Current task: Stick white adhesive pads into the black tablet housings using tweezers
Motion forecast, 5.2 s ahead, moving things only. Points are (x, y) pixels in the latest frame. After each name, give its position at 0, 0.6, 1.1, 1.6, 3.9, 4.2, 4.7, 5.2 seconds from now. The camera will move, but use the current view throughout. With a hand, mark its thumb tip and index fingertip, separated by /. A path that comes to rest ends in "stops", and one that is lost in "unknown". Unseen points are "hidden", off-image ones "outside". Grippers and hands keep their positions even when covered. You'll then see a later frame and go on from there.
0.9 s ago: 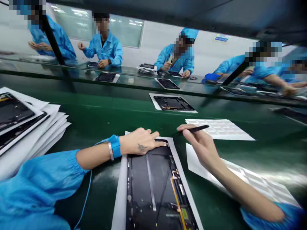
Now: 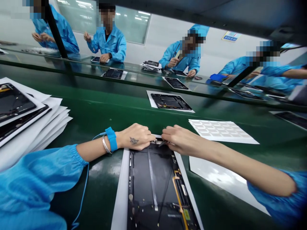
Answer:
black tweezers: (162, 143) (178, 150) (164, 147) (187, 129) (286, 168) (274, 163) (271, 162) (271, 161)
black tablet housing on white liner: (158, 188) (158, 186) (158, 186) (155, 175) (66, 79) stops
white backing sheet with adhesive pads: (228, 182) (228, 182) (228, 182) (228, 182) (228, 182) (261, 185) (249, 181) (243, 180)
left hand: (148, 140)/(146, 141) (149, 141)/(146, 142) (148, 140)/(147, 141) (147, 132)/(144, 133) (213, 212)/(224, 189) (226, 168)/(237, 169) (229, 168)/(237, 173) (227, 166)/(236, 172)
right hand: (168, 141)/(168, 145) (174, 149)/(166, 147) (163, 145)/(154, 142) (179, 125)/(174, 130) (279, 161)/(264, 163) (270, 157)/(254, 161) (265, 155)/(250, 161) (266, 154)/(255, 163)

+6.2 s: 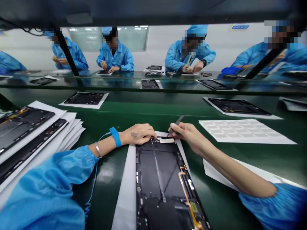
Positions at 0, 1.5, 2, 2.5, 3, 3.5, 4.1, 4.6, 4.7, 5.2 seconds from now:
black tweezers: (175, 127) (175, 126) (179, 127) (175, 135) (180, 135) (189, 154) (192, 145) (193, 134) (193, 134) (187, 134)
left hand: (151, 135)/(156, 139) (150, 138)/(156, 141) (150, 137)/(159, 141) (150, 138)/(158, 141) (151, 137)/(158, 141) (154, 138)/(161, 142) (156, 141)/(165, 143) (157, 141)/(164, 142) (157, 141)/(165, 142) (155, 141)/(162, 141)
right hand: (170, 122)/(172, 131) (169, 124)/(175, 133) (172, 124)/(175, 132) (168, 135)/(166, 138) (173, 135)/(170, 139) (180, 150)/(171, 148) (184, 144)/(178, 143) (186, 130)/(182, 134) stops

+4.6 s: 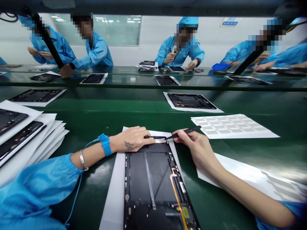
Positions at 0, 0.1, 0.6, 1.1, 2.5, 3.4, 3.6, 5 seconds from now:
black tweezers: (184, 133) (183, 132) (178, 133) (160, 137) (162, 145) (184, 123) (183, 122) outside
black tablet housing on white liner: (155, 185) (155, 185) (155, 184) (155, 187) (155, 187) (82, 120) (64, 103) (64, 103)
left hand: (148, 142)/(156, 142) (147, 142)/(156, 142) (146, 141)/(153, 141) (144, 136)/(151, 137) (144, 136)/(147, 140) unknown
right hand: (176, 129)/(173, 133) (176, 130)/(174, 134) (175, 129)/(172, 134) (160, 137)/(159, 141) (159, 144)/(150, 142) (176, 117)/(171, 121) (176, 117)/(171, 122) outside

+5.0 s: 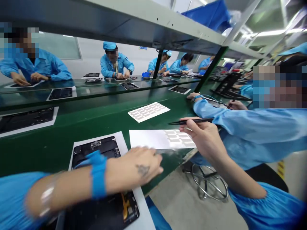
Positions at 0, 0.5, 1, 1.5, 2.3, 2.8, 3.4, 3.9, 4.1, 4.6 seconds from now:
black tweezers: (191, 121) (180, 132) (175, 129) (173, 130) (157, 121) (111, 128) (110, 128) (110, 129) (111, 129) (111, 134)
black tablet housing on white liner: (100, 182) (100, 182) (100, 182) (100, 182) (100, 182) (110, 184) stops
white backing sheet with adhesive pads: (162, 139) (154, 137) (153, 137) (153, 138) (151, 140) stops
white adhesive pad: hidden hidden (165, 140) (166, 141) (146, 131) (110, 144) stops
left hand: (160, 175)/(157, 169) (158, 150)/(158, 148) (161, 152)/(168, 147) (160, 152)/(168, 147) (107, 134)/(105, 137) (95, 146)/(102, 148) stops
right hand: (186, 119)/(181, 121) (176, 129)/(173, 134) (170, 127)/(170, 134) (168, 127)/(170, 134) (149, 118)/(149, 124) (103, 128)/(111, 134) (103, 128)/(113, 134) (103, 129)/(113, 134) (103, 129)/(112, 134) (105, 135)/(107, 139)

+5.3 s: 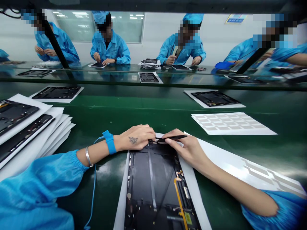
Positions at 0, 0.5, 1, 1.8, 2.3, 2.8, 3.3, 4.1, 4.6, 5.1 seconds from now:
black tweezers: (172, 139) (189, 134) (193, 134) (155, 143) (175, 143) (183, 151) (167, 146) (196, 120) (194, 122) (191, 121)
black tablet housing on white liner: (157, 185) (156, 187) (156, 187) (155, 188) (156, 188) (156, 188) (155, 185) (123, 86) (113, 91) (113, 91)
black tablet housing on white liner: (214, 98) (214, 98) (214, 98) (214, 98) (214, 98) (214, 98) (214, 98) (214, 98) (214, 98) (206, 84)
left hand: (147, 138)/(153, 142) (152, 141)/(160, 143) (152, 142)/(159, 143) (147, 141)/(149, 146) unknown
right hand: (167, 138)/(164, 141) (182, 131)/(180, 136) (186, 131)/(184, 136) (161, 142)/(159, 146) (174, 143)/(169, 146) (178, 150)/(169, 148) (166, 146)/(156, 144) (188, 118)/(182, 120) (186, 117)/(181, 121) (186, 116)/(179, 122)

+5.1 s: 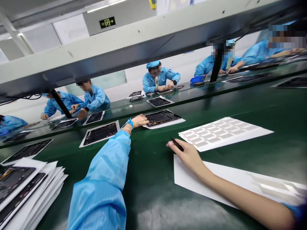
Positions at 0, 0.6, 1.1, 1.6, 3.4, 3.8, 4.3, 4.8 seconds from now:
black tweezers: (177, 144) (177, 145) (189, 133) outside hidden (149, 161) stops
black tablet housing on white liner: (161, 118) (152, 120) hidden (143, 225) hidden outside outside outside
left hand: (148, 127)/(148, 124) (142, 129)/(141, 126) (145, 160)/(152, 156) outside (131, 170)/(132, 171) (136, 179)/(143, 181) (135, 181)/(142, 184) (136, 181)/(141, 184)
right hand: (169, 142)/(168, 148) (169, 141)/(168, 148) (179, 131)/(174, 132) outside unknown

